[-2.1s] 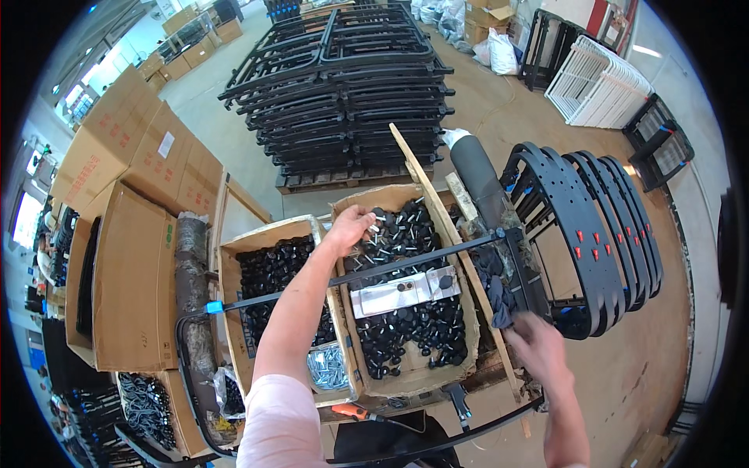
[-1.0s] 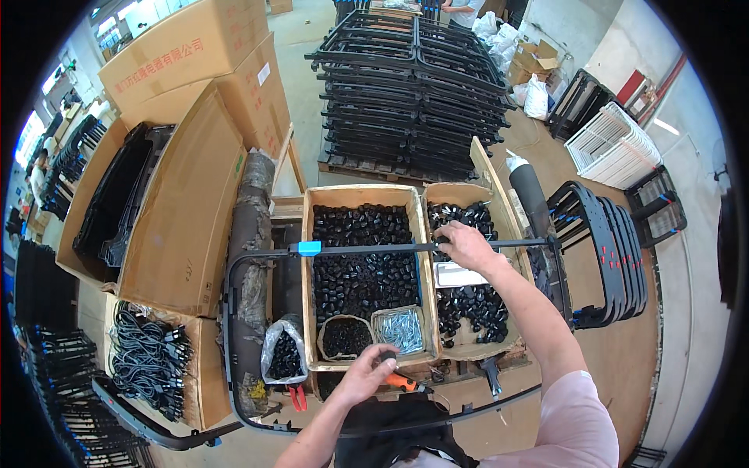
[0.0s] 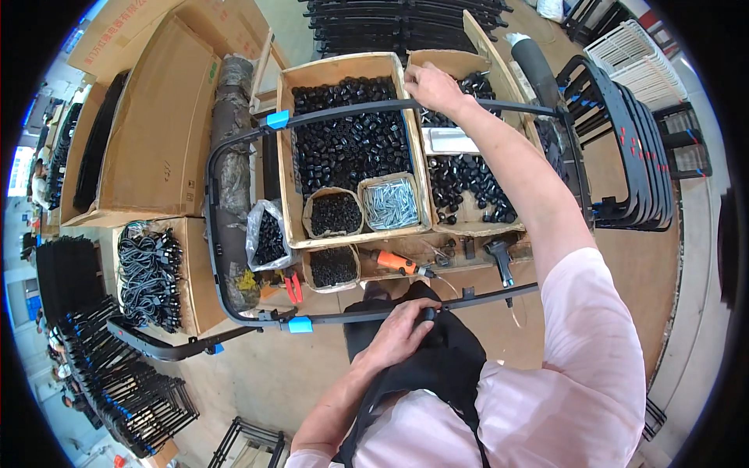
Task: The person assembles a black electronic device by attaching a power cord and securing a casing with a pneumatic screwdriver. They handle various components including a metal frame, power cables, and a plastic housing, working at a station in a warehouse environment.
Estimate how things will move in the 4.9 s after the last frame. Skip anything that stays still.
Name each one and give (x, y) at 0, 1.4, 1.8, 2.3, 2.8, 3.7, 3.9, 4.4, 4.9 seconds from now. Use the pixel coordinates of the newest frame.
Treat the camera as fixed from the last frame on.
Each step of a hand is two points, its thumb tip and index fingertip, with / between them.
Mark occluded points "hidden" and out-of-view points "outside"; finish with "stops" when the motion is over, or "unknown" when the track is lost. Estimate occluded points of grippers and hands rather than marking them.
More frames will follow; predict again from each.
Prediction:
black knob screw: (428, 314) (454, 308) (459, 301) (461, 302) (456, 304) (456, 303) (458, 305) (453, 312) (448, 309)
black knob screw: (412, 80) (416, 78) (418, 81) (421, 85) (433, 96) (425, 94) (425, 95) hidden hidden
left hand: (428, 324)/(434, 303) (453, 314)/(457, 305) (461, 312)/(463, 295) (463, 314)/(469, 304) (452, 313)/(458, 298) (455, 316)/(458, 296) (451, 316)/(465, 294) (446, 312)/(458, 280) (161, 274)/(159, 274)
right hand: (405, 86)/(411, 79) (415, 85)/(432, 83) (416, 80)/(432, 79) (442, 89)/(442, 87) (437, 86)/(441, 85) (434, 88)/(436, 88) (436, 89)/(438, 85) (419, 94)/(429, 80) (450, 314)/(444, 288)

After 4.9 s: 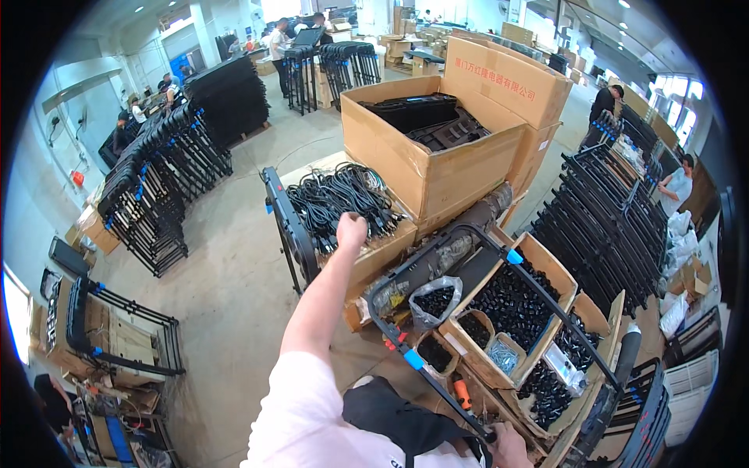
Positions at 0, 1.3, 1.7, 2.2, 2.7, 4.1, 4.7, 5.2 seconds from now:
black power cord: (351, 213) (413, 216) (446, 345) (443, 350) (442, 345) (423, 383) (429, 388) (462, 438)
left hand: (360, 220)/(354, 217) (413, 236)/(411, 238) (440, 359)/(434, 352) (437, 359)/(430, 356) (435, 354)/(424, 360) (425, 375)/(410, 388) (392, 387)/(390, 378) (446, 409)/(460, 387)
right hand: (486, 440)/(494, 425) (495, 454)/(499, 449) (493, 458)/(497, 453) (494, 452)/(497, 448) (486, 442)/(497, 442) (550, 382)/(545, 383) (555, 408)/(548, 402) (487, 439)/(474, 434)

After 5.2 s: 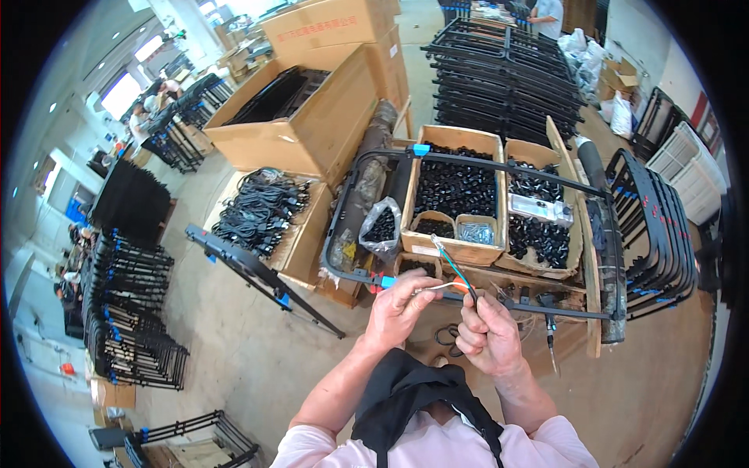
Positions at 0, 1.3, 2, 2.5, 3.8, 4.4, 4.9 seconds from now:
black power cord: (466, 314) (379, 323) (380, 327) (375, 322) (353, 310) (358, 313) (351, 310)
left hand: (434, 299)/(431, 274) (347, 290)/(353, 292) (362, 300)/(367, 302) (357, 294)/(368, 294) (345, 286)/(345, 285) (358, 328)/(360, 328) (345, 323)/(351, 331)
right hand: (486, 299)/(470, 302) (381, 323)/(383, 318) (384, 322)/(382, 330) (379, 313)/(376, 320) (362, 305)/(358, 309) (359, 300)/(360, 302) (361, 271)/(369, 278)

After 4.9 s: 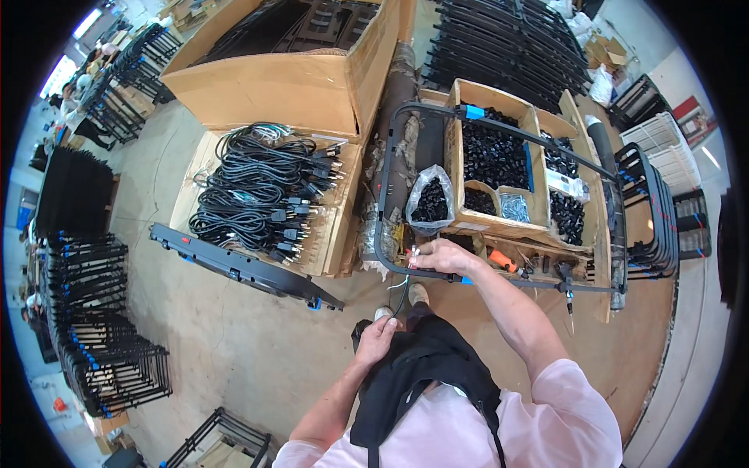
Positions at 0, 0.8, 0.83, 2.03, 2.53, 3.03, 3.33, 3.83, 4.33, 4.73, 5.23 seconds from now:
black power cord: (400, 304) (404, 273) (403, 271) (401, 263) (410, 266) (410, 270) (410, 270) (412, 275) (406, 285) (402, 294) (406, 288)
small black cord clip: hidden hidden hidden hidden hidden (426, 201) (432, 203) (444, 252) (423, 292) (406, 283) (407, 289)
left hand: (394, 320)/(397, 325) (398, 298)/(402, 299) (399, 294)/(401, 295) (404, 280)/(409, 284) (404, 280)/(409, 281) (405, 279)/(410, 279) (406, 278)/(411, 279) (407, 277)/(412, 281) (405, 277)/(405, 281) (404, 275)/(404, 281) (405, 288)/(409, 296)
right hand: (413, 260)/(417, 264) (429, 195)/(423, 203) (429, 190)/(423, 198) (389, 212)/(396, 219) (435, 199)/(433, 199) (428, 206)/(432, 201) (430, 196)/(432, 192) (446, 247)/(442, 248) (430, 293)/(425, 292) (410, 276)/(407, 276) (413, 290)/(408, 289)

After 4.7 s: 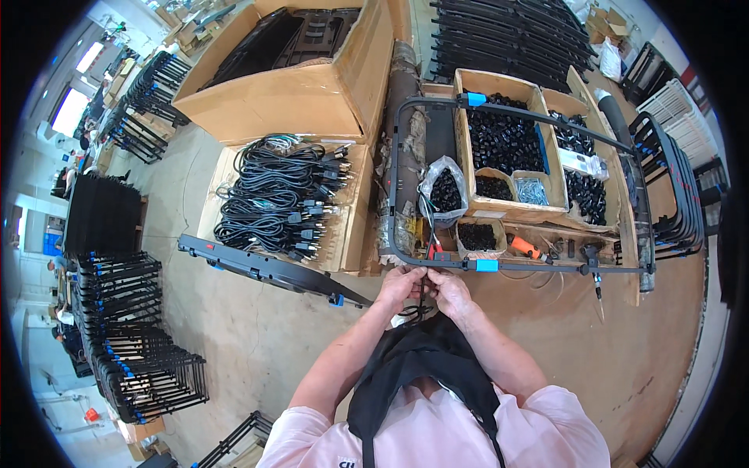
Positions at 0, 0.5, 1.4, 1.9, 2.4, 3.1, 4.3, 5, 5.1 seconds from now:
black power cord: (423, 287) (426, 280) (418, 275) (413, 280) (416, 279) (424, 287) (417, 285) (413, 280) (412, 275)
small black cord clip: (426, 276) (427, 281) (419, 275) (412, 279) (414, 278) (421, 291) (420, 281) (417, 275) (417, 272)
red-handled pliers: (434, 248) (434, 248) hidden hidden hidden (437, 255) (443, 300) (454, 302) (454, 305)
left hand: (423, 268)/(425, 274) (425, 280)/(430, 289) (418, 284)/(423, 285) (417, 285)/(422, 291) (417, 285)/(423, 287) (417, 294)/(422, 299) (417, 281)/(422, 288) (414, 280)/(421, 281) (411, 282)/(417, 282)
right hand: (430, 268)/(427, 268) (432, 281)/(428, 282) (427, 274)/(422, 267) (422, 281)/(414, 276) (419, 280)/(417, 276) (436, 267)/(448, 252) (442, 324)/(447, 288) (437, 323)/(445, 283) (434, 323)/(442, 282)

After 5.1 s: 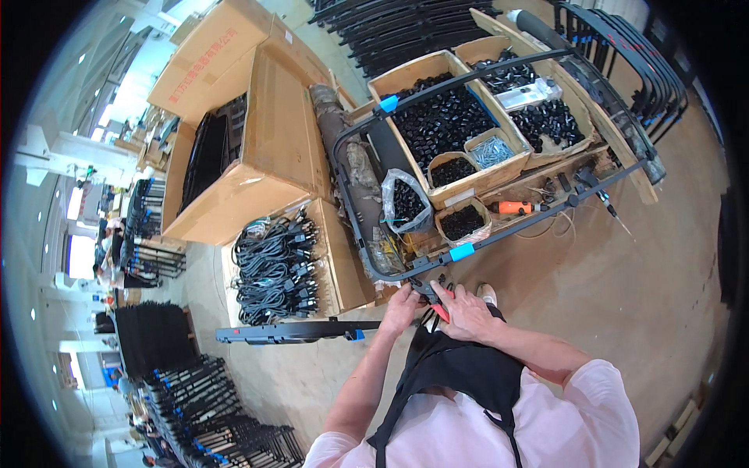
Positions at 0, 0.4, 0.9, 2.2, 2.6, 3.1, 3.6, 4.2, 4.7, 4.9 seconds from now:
black power cord: (414, 287) (415, 284) (414, 280) (416, 288) (417, 291) (413, 285) (413, 270) (415, 240) stops
red-handled pliers: (435, 304) (425, 312) (416, 315) (422, 308) (435, 308) (437, 258) (431, 252) stops
black plastic housing: (232, 135) (232, 135) (232, 135) (232, 135) (232, 135) (232, 135) (232, 135) (232, 135) (254, 126) (249, 122)
left hand: (415, 293)/(423, 290) (407, 254)/(402, 254) (412, 257)/(409, 254) (409, 239)/(404, 246) (402, 242)/(398, 252) (401, 245)/(395, 249) (396, 215)/(397, 213) (257, 111)/(257, 120) (263, 156)/(265, 154) (244, 140)/(240, 141)
right hand: (446, 322)/(437, 283) (436, 325)/(431, 291) (432, 321)/(427, 292) (429, 324)/(431, 288) (448, 324)/(450, 297) (441, 273)/(443, 274) (463, 274)/(464, 275) (519, 275)/(522, 271) (515, 285)/(521, 275) (507, 288)/(512, 278)

